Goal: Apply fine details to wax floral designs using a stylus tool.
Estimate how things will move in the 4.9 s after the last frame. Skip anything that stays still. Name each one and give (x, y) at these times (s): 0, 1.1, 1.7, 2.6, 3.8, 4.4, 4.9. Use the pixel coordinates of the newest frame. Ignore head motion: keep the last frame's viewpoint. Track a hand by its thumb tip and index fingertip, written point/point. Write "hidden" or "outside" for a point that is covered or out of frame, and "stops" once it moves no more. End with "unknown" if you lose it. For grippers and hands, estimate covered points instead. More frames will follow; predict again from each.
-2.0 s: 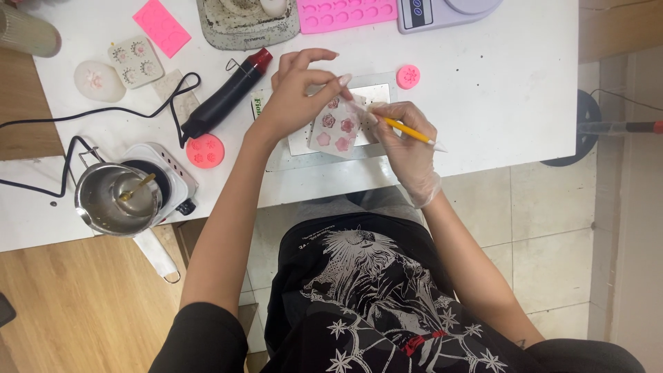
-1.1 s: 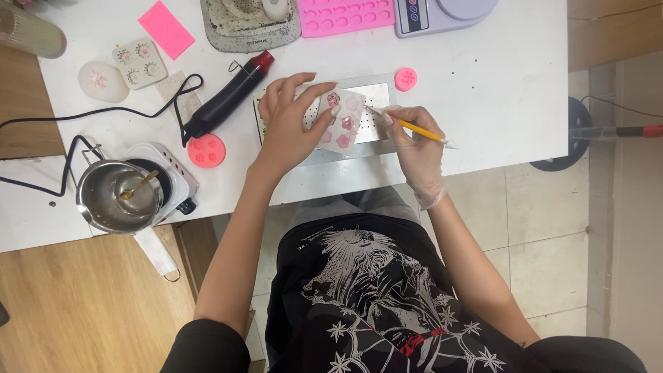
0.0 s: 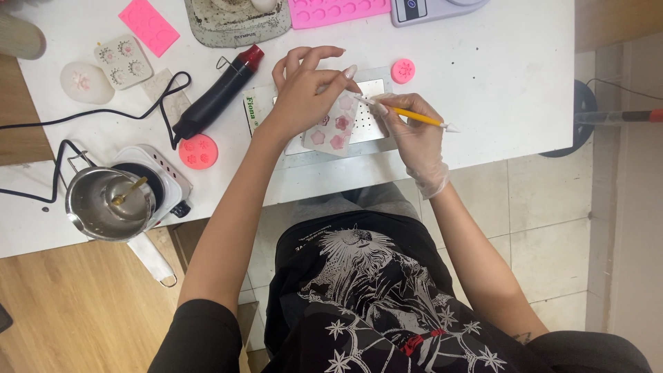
yellow stylus tool with white tips: (410, 115) (413, 114) (412, 114) (372, 134) (373, 128) (373, 134) (366, 135)
left hand: (351, 80)/(354, 93) (361, 81)/(358, 98) (353, 77)/(357, 93) (306, 108)/(317, 113) (325, 161)/(289, 107) (329, 167)/(282, 119) (337, 168)/(286, 124)
right hand: (383, 108)/(384, 106) (384, 107)/(385, 103) (383, 106)/(385, 103) (344, 132)/(340, 123) (345, 123)/(344, 118) (344, 128)/(342, 121) (338, 133)/(338, 126)

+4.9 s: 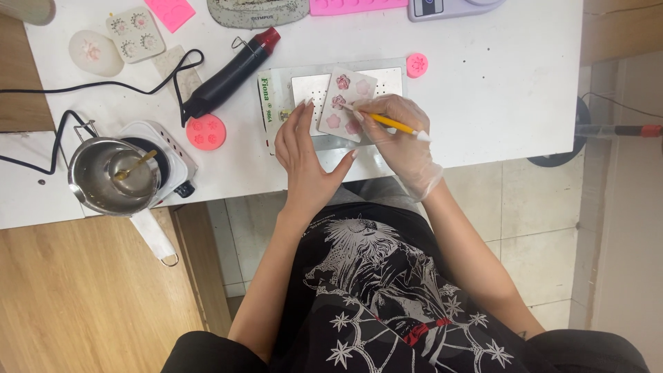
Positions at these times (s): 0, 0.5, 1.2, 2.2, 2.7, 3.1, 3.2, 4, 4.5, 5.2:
yellow stylus tool with white tips: (388, 121) (392, 121) (428, 103) (418, 123) (411, 122) (417, 117) (414, 115) (379, 84) stops
white silicone mold with pink wax flowers: (347, 105) (347, 105) (347, 98) (348, 90) (347, 90) (346, 90) (345, 89) (342, 87) stops
left hand: (354, 154)/(307, 106) (354, 155)/(307, 106) (360, 138)/(315, 92) (350, 132)/(317, 75) (351, 132)/(314, 75) (348, 129)/(311, 75) (346, 129)/(311, 75) (345, 129)/(317, 76) (345, 128)/(317, 74) (344, 124)/(315, 71)
right hand: (360, 118)/(361, 110) (365, 116)/(365, 111) (402, 94)/(405, 94) (389, 115)/(391, 115) (382, 119)/(381, 115) (389, 110)/(388, 109) (388, 109)/(386, 107) (365, 98)/(372, 93) (364, 101)/(369, 93) (364, 102)/(368, 98)

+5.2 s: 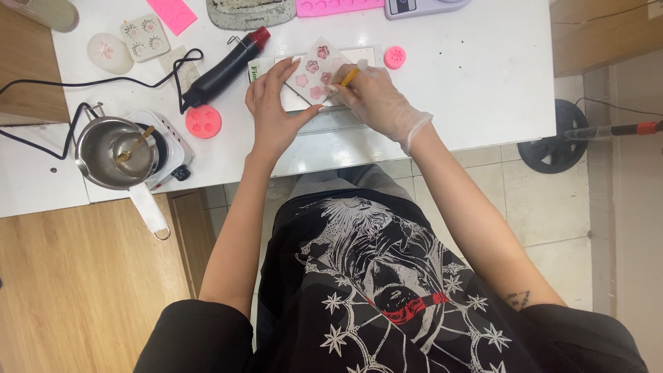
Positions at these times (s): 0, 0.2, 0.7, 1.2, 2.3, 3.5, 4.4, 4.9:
yellow stylus tool with white tips: (350, 77) (370, 73) (378, 95) (374, 96) (372, 97) (366, 104) (370, 109) (372, 108)
left hand: (323, 113)/(295, 64) (323, 113)/(292, 61) (322, 112)/(289, 60) stops
right hand: (337, 88)/(343, 87) (350, 82)/(350, 79) (354, 94)/(351, 93) (351, 96)/(347, 94) (346, 99)/(343, 98) (342, 107)/(340, 103) stops

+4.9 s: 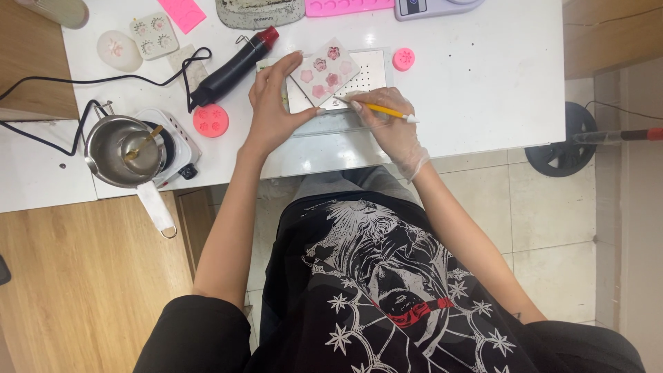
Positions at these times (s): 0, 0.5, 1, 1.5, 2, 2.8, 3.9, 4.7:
yellow stylus tool with white tips: (381, 109) (382, 114) (383, 112) (385, 110) (379, 112) (382, 100) (385, 66) (389, 98)
left hand: (322, 117)/(296, 56) (342, 116)/(290, 57) (337, 117)/(286, 53) (336, 115)/(283, 57) (335, 115)/(280, 55) (334, 101)/(272, 22) (326, 74)/(314, 67) (320, 102)/(296, 48)
right hand: (355, 106)/(350, 99) (357, 112)/(354, 104) (357, 110)/(355, 100) (360, 106)/(359, 102) (350, 113)/(350, 104) (353, 97)/(351, 92) (357, 63)/(355, 58) (358, 98)/(357, 90)

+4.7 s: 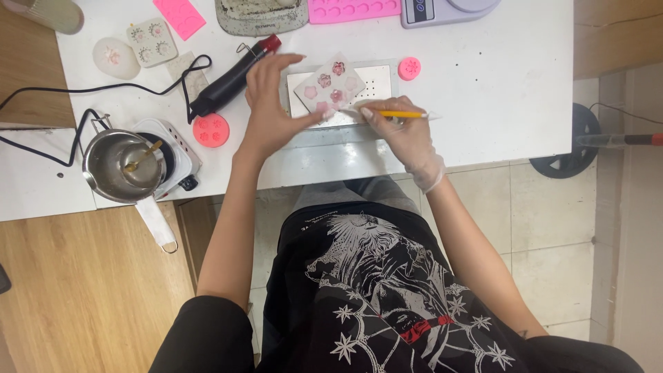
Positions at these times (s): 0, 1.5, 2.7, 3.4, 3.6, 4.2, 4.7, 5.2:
yellow stylus tool with white tips: (395, 114) (377, 123) (370, 114) (373, 97) (395, 95) (401, 122) (407, 115) (408, 116)
left hand: (323, 116)/(299, 61) (326, 132)/(292, 71) (327, 131)/(292, 86) (324, 128)/(294, 87) (324, 128)/(296, 88) (333, 126)/(296, 87) (355, 123)/(306, 99) (351, 125)/(305, 99)
right hand: (363, 113)/(361, 105) (350, 125)/(347, 116) (347, 105)/(338, 89) (347, 96)/(345, 84) (365, 90)/(361, 84) (375, 111)/(374, 109) (382, 103)/(382, 111) (384, 106)/(382, 113)

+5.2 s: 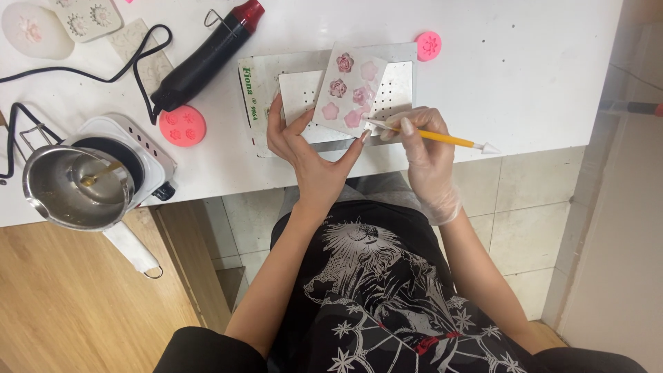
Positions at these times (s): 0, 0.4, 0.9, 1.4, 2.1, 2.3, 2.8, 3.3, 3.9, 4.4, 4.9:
yellow stylus tool with white tips: (435, 136) (435, 135) (432, 134) (431, 128) (434, 126) (433, 126) (431, 126) (431, 125) (431, 124) (429, 123) (423, 140)
right hand: (406, 123)/(402, 126) (404, 123)/(400, 126) (399, 122)/(394, 124) (396, 119)/(393, 121) (401, 116)/(398, 121) (401, 117)/(397, 121) (398, 116)/(395, 119) (397, 115)/(395, 118) (398, 114)/(395, 117) (397, 114)/(394, 115) (390, 122)/(390, 120)

